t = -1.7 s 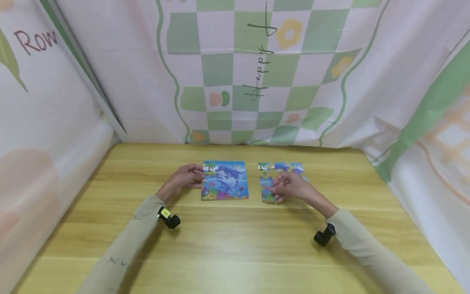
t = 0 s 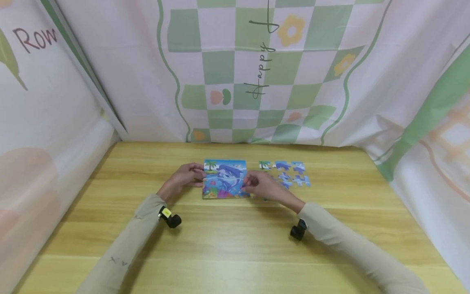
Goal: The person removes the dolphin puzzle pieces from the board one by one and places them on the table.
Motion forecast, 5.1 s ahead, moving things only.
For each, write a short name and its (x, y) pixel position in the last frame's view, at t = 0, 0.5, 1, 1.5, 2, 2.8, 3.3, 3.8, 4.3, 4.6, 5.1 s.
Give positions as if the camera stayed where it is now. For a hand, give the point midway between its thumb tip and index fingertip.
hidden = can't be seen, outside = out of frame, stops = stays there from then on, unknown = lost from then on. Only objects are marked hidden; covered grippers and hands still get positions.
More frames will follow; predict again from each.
puzzle edge piece with pink coral: (225, 193) (225, 193) (225, 193) (225, 191) (227, 187) (257, 187) (282, 190) (290, 197) stops
right hand: (253, 188) (237, 189) (236, 190) (238, 186) (241, 181) (272, 180) (295, 185) (304, 191) (303, 191) (302, 192) (298, 185)

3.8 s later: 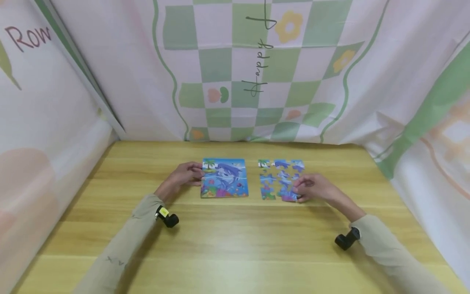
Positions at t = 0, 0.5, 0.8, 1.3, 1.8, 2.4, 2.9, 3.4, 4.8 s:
right hand: (303, 190) (302, 189) (301, 190) (297, 184) (280, 180) (254, 178) (244, 183) (245, 184) (252, 181)

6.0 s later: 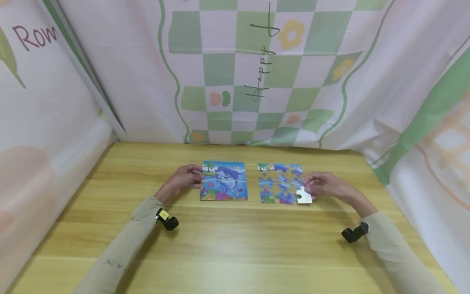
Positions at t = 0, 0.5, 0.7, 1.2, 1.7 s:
right hand: (315, 187) (317, 189) (316, 190) (315, 185) (306, 174)

